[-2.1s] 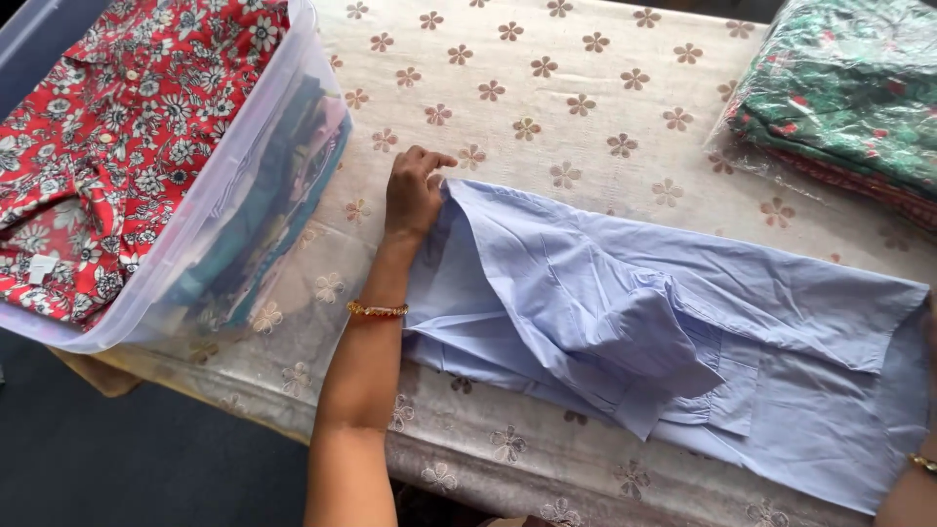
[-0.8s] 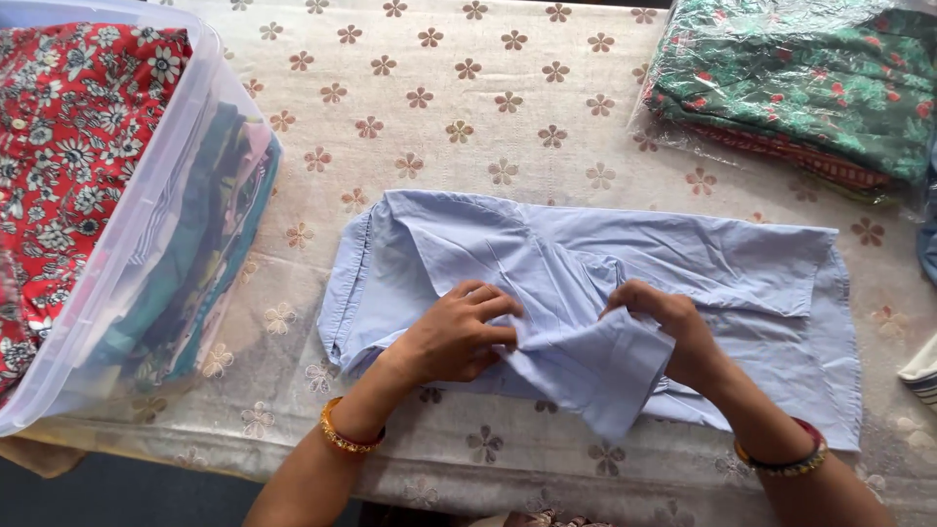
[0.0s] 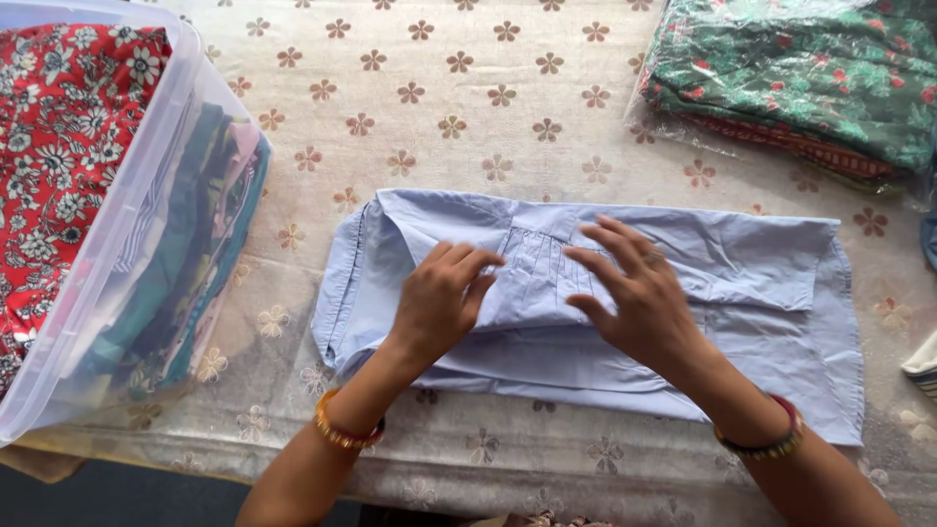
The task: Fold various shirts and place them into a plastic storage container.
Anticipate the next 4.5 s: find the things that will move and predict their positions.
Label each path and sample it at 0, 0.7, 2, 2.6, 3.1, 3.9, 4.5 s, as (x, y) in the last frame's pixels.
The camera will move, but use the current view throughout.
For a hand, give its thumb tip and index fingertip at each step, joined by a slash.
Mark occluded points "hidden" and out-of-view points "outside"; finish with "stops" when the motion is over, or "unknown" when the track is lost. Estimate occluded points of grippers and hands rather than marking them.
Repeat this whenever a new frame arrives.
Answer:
light blue shirt: (589, 310) (591, 304) (587, 308) (597, 305) (572, 299) stops
left hand: (496, 279)/(502, 260) (513, 317)/(494, 247) (442, 300)/(460, 272) (461, 254)/(452, 200) (358, 220)/(360, 189) (453, 243)/(450, 206) (400, 214)/(391, 182)
right hand: (567, 301)/(569, 247) (611, 302)/(605, 246) (576, 311)/(535, 294) (569, 317)/(526, 297) (558, 342)/(522, 298) (534, 380)/(502, 325) (533, 379)/(505, 332)

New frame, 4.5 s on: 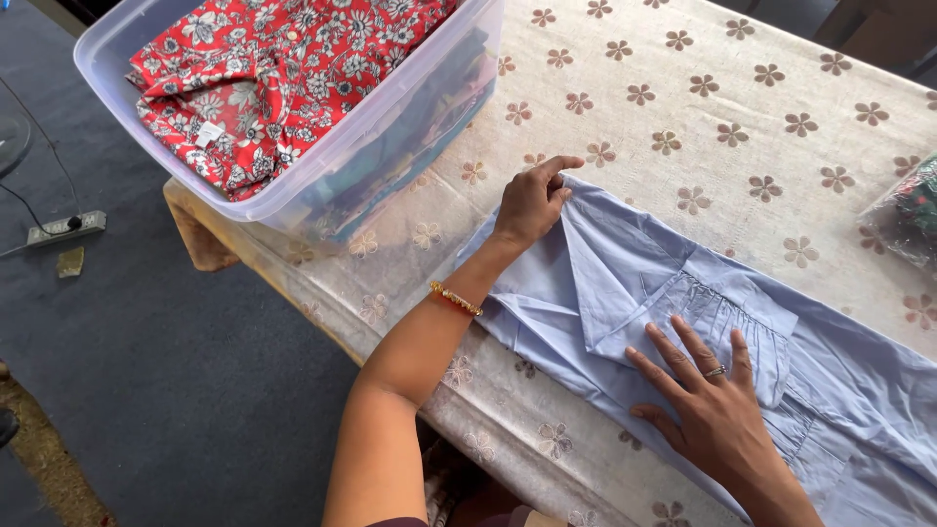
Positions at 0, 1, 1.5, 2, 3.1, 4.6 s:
light blue shirt: (720, 356) (743, 388) (712, 366) (692, 362) (710, 368) (693, 371)
left hand: (571, 195)/(580, 162) (592, 229)/(604, 200) (769, 388)/(823, 346) (835, 461)/(906, 459) (927, 460)/outside outside/(931, 493)
right hand: (632, 409)/(628, 352) (664, 403)/(668, 332) outside outside outside outside

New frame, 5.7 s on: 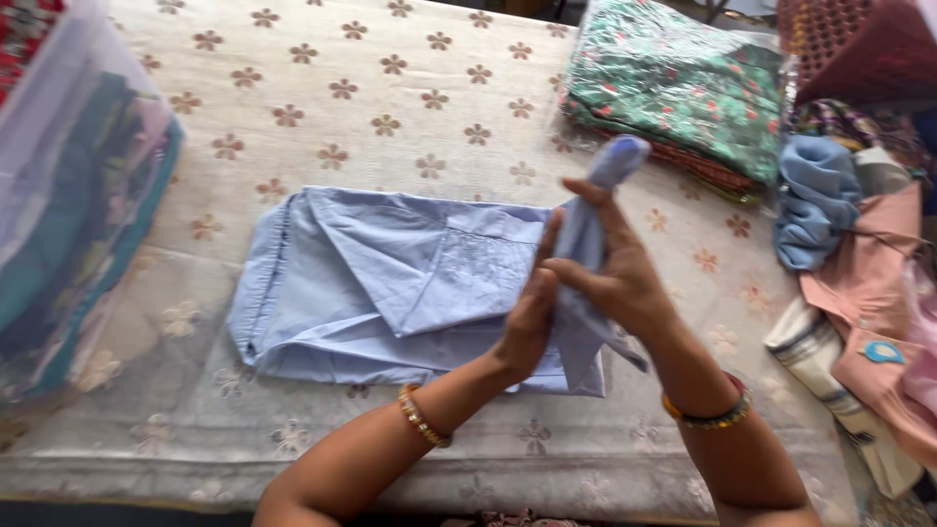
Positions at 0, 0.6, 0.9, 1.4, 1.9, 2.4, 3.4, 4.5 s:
light blue shirt: (447, 285) (393, 287) (384, 280) (380, 291) (388, 298) (387, 299) (392, 295) (403, 303)
left hand: (547, 271)/(558, 219) (299, 265)/(325, 226) (326, 275)/(302, 226) (198, 290)/(166, 260) (337, 345)/(314, 288) (390, 260)/(377, 215) (435, 292)/(437, 245) (406, 281)/(406, 233)
right hand: (546, 268)/(565, 186) (314, 288)/(316, 211) (378, 311)/(348, 246) (333, 328)/(314, 268) (363, 308)/(348, 255) (408, 279)/(405, 230) (470, 320)/(484, 251) (469, 313)/(459, 289)

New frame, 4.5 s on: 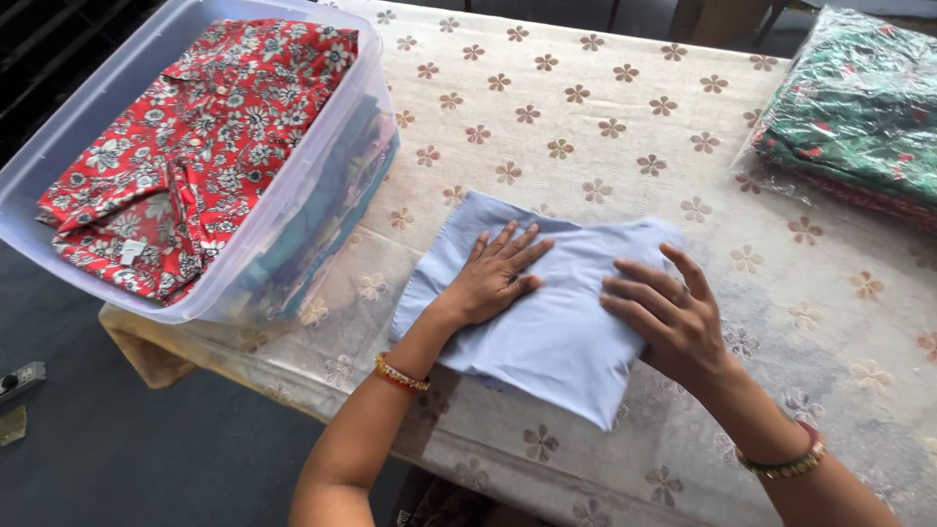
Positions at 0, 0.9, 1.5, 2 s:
light blue shirt: (537, 303) (616, 281) (613, 295) (619, 299)
left hand: (542, 284)/(549, 240) (538, 351)/(586, 368) (573, 330)/(583, 276) (603, 248)/(603, 231)
right hand: (605, 325)/(600, 299) (643, 194)/(667, 154) (615, 321)/(616, 268) (649, 374)/(674, 321)

